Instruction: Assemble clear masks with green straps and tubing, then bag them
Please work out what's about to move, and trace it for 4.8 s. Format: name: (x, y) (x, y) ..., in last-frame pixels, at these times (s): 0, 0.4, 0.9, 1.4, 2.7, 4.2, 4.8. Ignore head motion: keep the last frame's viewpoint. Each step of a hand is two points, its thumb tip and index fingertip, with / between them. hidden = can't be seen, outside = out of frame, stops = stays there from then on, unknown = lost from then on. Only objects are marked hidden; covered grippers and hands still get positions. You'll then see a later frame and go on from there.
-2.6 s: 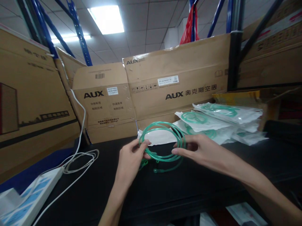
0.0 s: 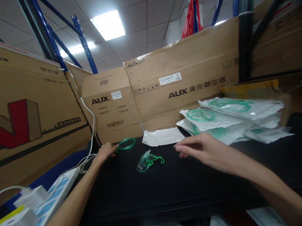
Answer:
clear oxygen mask: (145, 162) (145, 162) (150, 158) (161, 153) (164, 149) (166, 153) (167, 156)
green elastic strap: (156, 159) (156, 159) (156, 159) (175, 171) (160, 177) (160, 164) (153, 176)
left hand: (119, 145)/(116, 144) (123, 145)/(121, 142) (151, 165)/(150, 153) (160, 159)/(157, 146) (165, 158)/(164, 161) (160, 153)/(162, 159) (159, 161)/(159, 166)
right hand: (175, 148)/(174, 154) (174, 153)/(173, 158) (167, 158)/(163, 152) (160, 155)/(157, 151) (162, 149)/(159, 147) (170, 151)/(165, 150) (170, 160)/(166, 155)

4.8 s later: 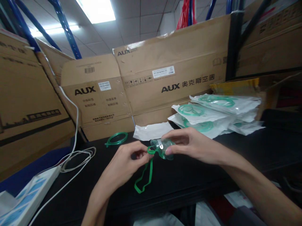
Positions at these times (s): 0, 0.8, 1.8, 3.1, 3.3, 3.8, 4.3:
clear oxygen mask: (163, 148) (171, 129) (169, 139) (158, 149) (155, 147) (155, 145) (153, 147)
green elastic strap: (145, 171) (117, 170) hidden (82, 183) stops
left hand: (151, 155)/(150, 160) (123, 155)/(119, 161) unknown
right hand: (163, 153)/(159, 148) (169, 131)/(169, 129) (167, 141)/(163, 135) (157, 156)/(153, 149) (158, 151)/(150, 145) (152, 146)/(149, 134) (151, 149)/(146, 138)

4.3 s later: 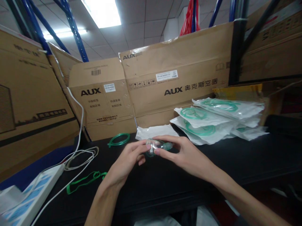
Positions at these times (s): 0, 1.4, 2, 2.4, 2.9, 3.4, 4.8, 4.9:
clear oxygen mask: (156, 148) (164, 151) (166, 151) (167, 151) (170, 152) (168, 153) (160, 152) (159, 152)
small metal nose clip: (151, 148) (157, 142) (158, 143) (160, 142) (164, 145) (160, 147) (152, 151) (149, 149)
left hand: (154, 145)/(160, 145) (159, 148)/(159, 138) (160, 149)/(160, 139) (161, 147)/(162, 139) (162, 149)/(163, 140) (162, 153)/(164, 142) (152, 156)/(155, 145) (150, 154)/(152, 143)
right hand: (155, 151)/(149, 139) (159, 145)/(150, 141) (160, 144)/(150, 141) (163, 143)/(152, 139) (165, 144)/(154, 140) (162, 142)/(154, 148) (159, 150)/(163, 153) (159, 151)/(163, 153)

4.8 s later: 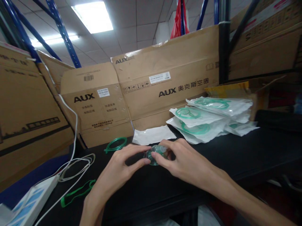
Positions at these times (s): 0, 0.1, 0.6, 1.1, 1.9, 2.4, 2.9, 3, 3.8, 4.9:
clear oxygen mask: (156, 154) (156, 154) (157, 161) (155, 170) (124, 155) (128, 155) (132, 156) stops
small metal nose clip: (147, 154) (144, 153) (135, 166) (128, 176) (121, 181) stops
white and clear packaging bag: (194, 116) (194, 116) (194, 116) (194, 116) (194, 116) (194, 116) (194, 116) (194, 116) (192, 110) (146, 107)
coiled green tubing: (188, 113) (188, 113) (188, 113) (188, 113) (188, 113) (188, 113) (188, 113) (188, 113) (189, 108) (144, 104)
left hand: (148, 160)/(151, 148) (146, 158)/(148, 146) (133, 171)/(133, 166) (131, 169)/(131, 170) (123, 152)/(124, 154) (158, 150)/(160, 155) (174, 129)/(173, 136) (177, 122)/(177, 128) (186, 104)/(185, 106) (144, 118)/(144, 122)
right hand: (155, 153)/(159, 155) (155, 153)/(159, 155) (155, 164)/(157, 157) (160, 173)/(155, 163) (123, 156)/(122, 149) unknown

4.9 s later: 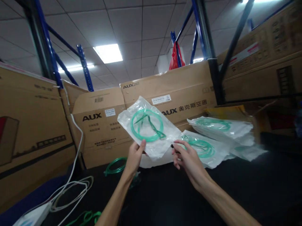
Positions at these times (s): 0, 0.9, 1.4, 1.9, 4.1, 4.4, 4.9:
white and clear packaging bag: (149, 128) (150, 132) (153, 139) (162, 151) (154, 157) (156, 156) (156, 156)
coiled green tubing: (147, 126) (149, 130) (152, 136) (159, 148) (192, 156) (175, 185) (174, 192)
clear mask with green strap: (147, 124) (149, 130) (152, 135) (159, 146) (193, 165) (172, 190) (165, 188)
left hand: (147, 139)/(147, 143) (147, 142)/(148, 143) (149, 146)/(151, 146) (150, 145)/(156, 152) (164, 154)/(159, 151) (149, 144)/(147, 146) (161, 182)/(166, 174)
right hand: (172, 142)/(173, 143) (172, 150)/(171, 144) (168, 152)/(171, 147) (164, 156)/(164, 154) (195, 145)/(196, 160) (179, 175)/(183, 189) (175, 172)/(176, 171)

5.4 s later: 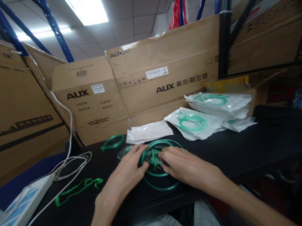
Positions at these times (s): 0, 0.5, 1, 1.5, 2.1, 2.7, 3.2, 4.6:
coiled green tubing: (164, 165) (163, 169) (164, 171) (171, 164) (154, 171) stops
clear mask with green strap: (154, 159) (155, 163) (157, 164) (160, 157) (151, 164) (149, 165) (145, 162) (147, 164)
left hand: (145, 161)/(151, 144) (145, 165)/(152, 149) (149, 170)/(151, 156) (150, 170)/(147, 150) (159, 165)/(159, 167) (157, 169)/(158, 165) (154, 166)/(155, 161) (154, 162)/(156, 164)
right hand: (164, 166)/(162, 165) (170, 165)/(169, 167) (173, 165)/(172, 167) (175, 159)/(177, 162) (161, 169)/(164, 168) (164, 164)/(163, 173) (157, 165)/(155, 168) (159, 162)/(160, 167)

